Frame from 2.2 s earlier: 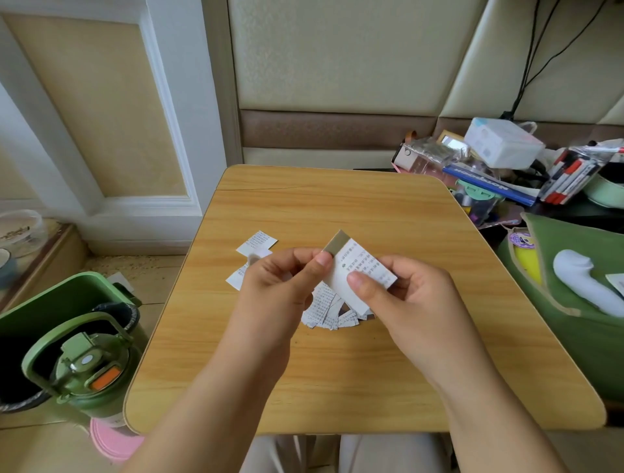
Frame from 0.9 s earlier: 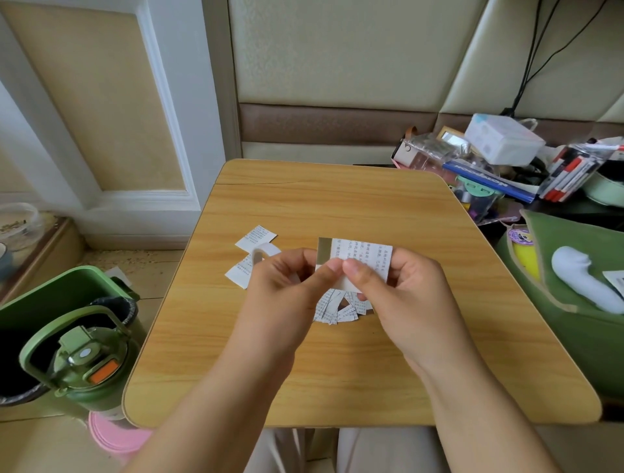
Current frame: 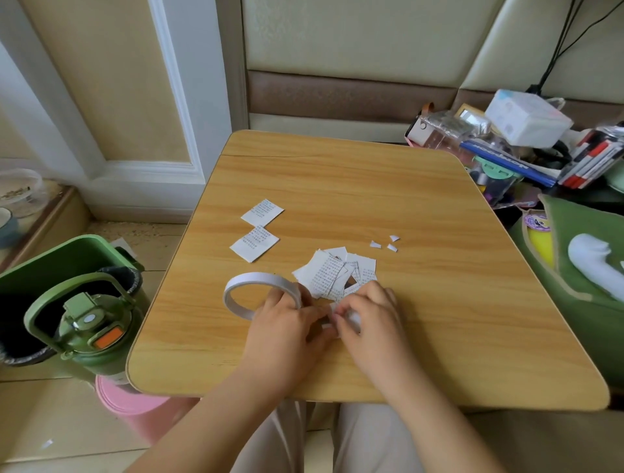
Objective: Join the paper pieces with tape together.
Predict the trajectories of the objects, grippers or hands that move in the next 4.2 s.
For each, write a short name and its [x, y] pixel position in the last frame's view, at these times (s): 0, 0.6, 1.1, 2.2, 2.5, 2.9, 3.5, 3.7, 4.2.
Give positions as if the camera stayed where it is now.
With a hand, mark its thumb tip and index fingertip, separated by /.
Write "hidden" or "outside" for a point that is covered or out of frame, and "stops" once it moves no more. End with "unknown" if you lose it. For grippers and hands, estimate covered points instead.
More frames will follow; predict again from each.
left hand: [338, 331]/[329, 323] [337, 331]/[326, 313] [336, 330]/[326, 309] [340, 327]/[329, 308] [339, 329]/[328, 306] [336, 333]/[323, 309] [339, 332]/[326, 317] [336, 328]/[326, 303] [339, 328]/[330, 310]
right hand: [332, 318]/[336, 317] [339, 306]/[342, 311] [343, 309]/[346, 314] [327, 309]/[327, 313] [335, 314]/[337, 320] [353, 314]/[356, 319] [337, 313]/[338, 319] [346, 305]/[351, 310] [328, 314]/[330, 315]

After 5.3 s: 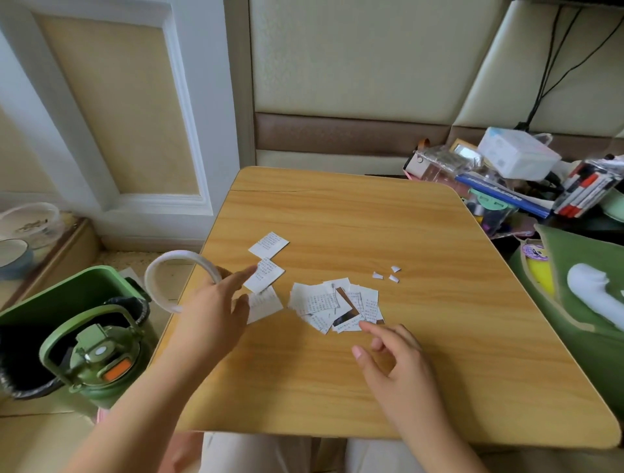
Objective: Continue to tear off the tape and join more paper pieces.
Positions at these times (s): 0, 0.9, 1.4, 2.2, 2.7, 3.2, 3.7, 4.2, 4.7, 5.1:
white tape roll: [182, 282] [332, 292] [336, 293] [333, 285] [331, 288] [334, 294] [346, 312] [359, 331] [337, 336] [348, 345]
small piece of double-sided tape: hidden hidden hidden hidden hidden hidden hidden hidden [379, 278] [367, 274]
left hand: [246, 293]/[257, 254] [343, 316]/[343, 262] [341, 319]/[351, 271] [364, 311]/[373, 321] [359, 299]/[361, 319] [350, 305]/[346, 333] [357, 298]/[365, 337] [350, 296]/[361, 326] [352, 331]/[368, 287] [353, 325]/[383, 294]
right hand: [353, 347]/[353, 325] [335, 308]/[336, 279] [352, 303]/[346, 279] [360, 308]/[366, 307] [360, 298]/[354, 278] [359, 303]/[355, 306] [358, 308]/[356, 309] [380, 321]/[377, 332] [415, 316]/[372, 274] [412, 323]/[361, 274]

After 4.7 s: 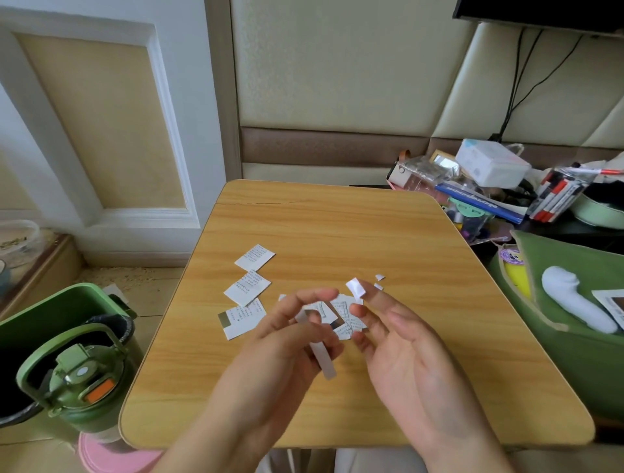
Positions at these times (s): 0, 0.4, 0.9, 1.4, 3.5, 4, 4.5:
white tape roll: [318, 345] [328, 353] [327, 351] [321, 356] hidden hidden [264, 286]
small piece of double-sided tape: [356, 288] [344, 284] [341, 287] [332, 291] [356, 282] stops
left hand: [332, 340]/[347, 296] [331, 334]/[361, 303] [319, 327]/[354, 302] [305, 330]/[342, 308] unknown
right hand: [389, 323]/[350, 283] [387, 330]/[339, 284] [380, 318]/[336, 287] [377, 317]/[337, 282] [356, 289]/[351, 285] [359, 289]/[350, 286] [358, 292]/[357, 303]

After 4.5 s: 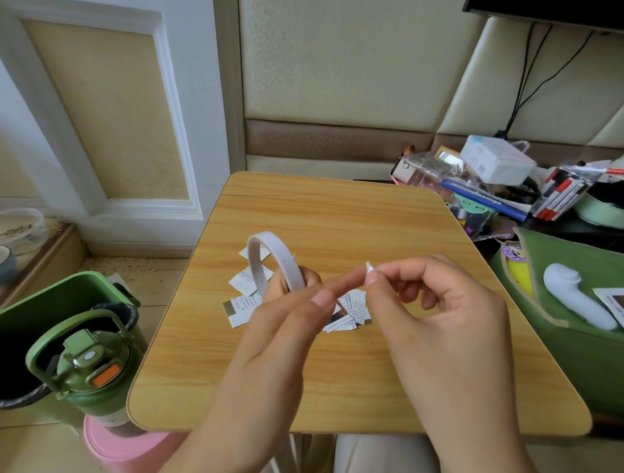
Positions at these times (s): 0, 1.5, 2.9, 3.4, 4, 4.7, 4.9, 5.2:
white tape roll: [276, 270] [286, 311] [261, 327] [258, 331] [285, 352] [283, 349] [274, 312] [245, 316]
white printed paper piece: hidden [308, 292] [326, 334] [335, 351] stops
white printed paper piece: hidden hidden [324, 312] [334, 284] [325, 311] stops
small piece of double-sided tape: [368, 270] [298, 261] [278, 276] [278, 280] [315, 309] [331, 322] [333, 328] [345, 337]
small white tape backing scrap: [371, 268] [373, 277] [369, 285] stops
left hand: [321, 290]/[373, 272] [272, 269]/[309, 268] [250, 284]/[288, 284] [247, 286]/[287, 287] [278, 296]/[322, 319] [301, 299]/[337, 333] [310, 297]/[337, 333] [297, 309]/[304, 287]
right hand: [367, 279]/[365, 289] [372, 276]/[372, 274] [339, 308]/[338, 310] [350, 285]/[346, 292] [339, 309]/[332, 297] [332, 320]/[329, 328] [332, 327]/[330, 330] [345, 343]/[336, 337]

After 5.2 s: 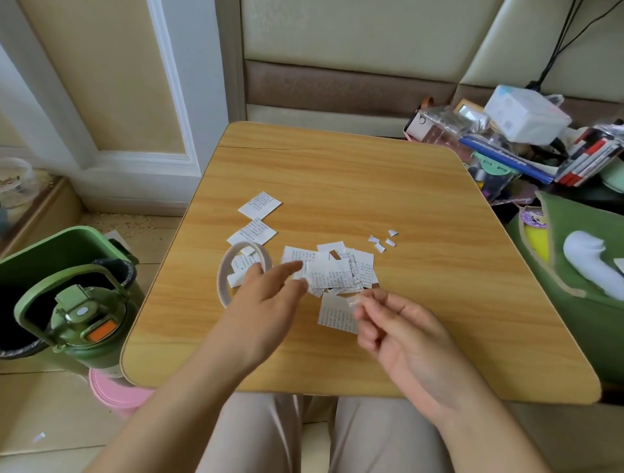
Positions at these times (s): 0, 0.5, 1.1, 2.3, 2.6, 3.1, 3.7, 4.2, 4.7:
white tape roll: [244, 276] [270, 277] [273, 278] [285, 280] [286, 280] [285, 280] [269, 284] [256, 292] [257, 293]
left hand: [301, 269]/[308, 247] [313, 332]/[326, 315] [317, 331]/[321, 314] [327, 324]/[330, 306] [327, 324]/[330, 306] [327, 324]/[330, 306] [320, 335]/[326, 311] [311, 345]/[316, 321] [311, 340]/[318, 321]
right hand: [354, 308]/[344, 301] [363, 315]/[341, 311] [361, 327]/[342, 310] [367, 330]/[346, 308] [387, 321]/[370, 294] [360, 336]/[349, 317] [378, 334]/[348, 309] [350, 278]/[346, 258] [330, 273]/[335, 256]

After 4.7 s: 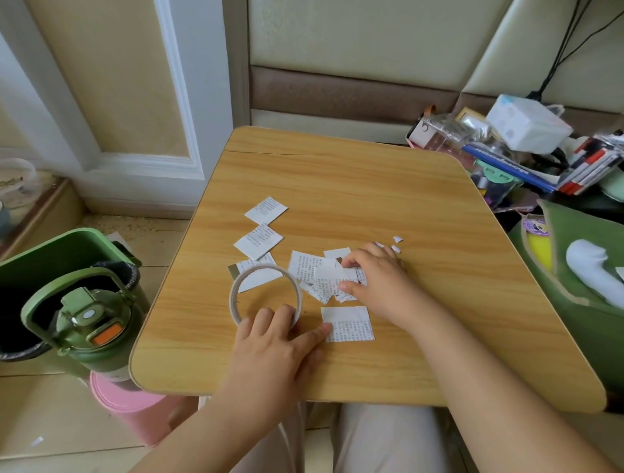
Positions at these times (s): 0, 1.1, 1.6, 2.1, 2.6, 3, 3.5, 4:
white printed paper piece: [336, 278] [367, 319] [349, 324] [348, 324] [348, 323] [345, 320] stops
right hand: [337, 279]/[341, 262] [360, 307]/[364, 314] [344, 303]/[348, 307] [344, 302]/[348, 301] [350, 323]/[362, 326] [348, 325]/[349, 327] [356, 323]/[360, 320] [348, 315]/[352, 310]

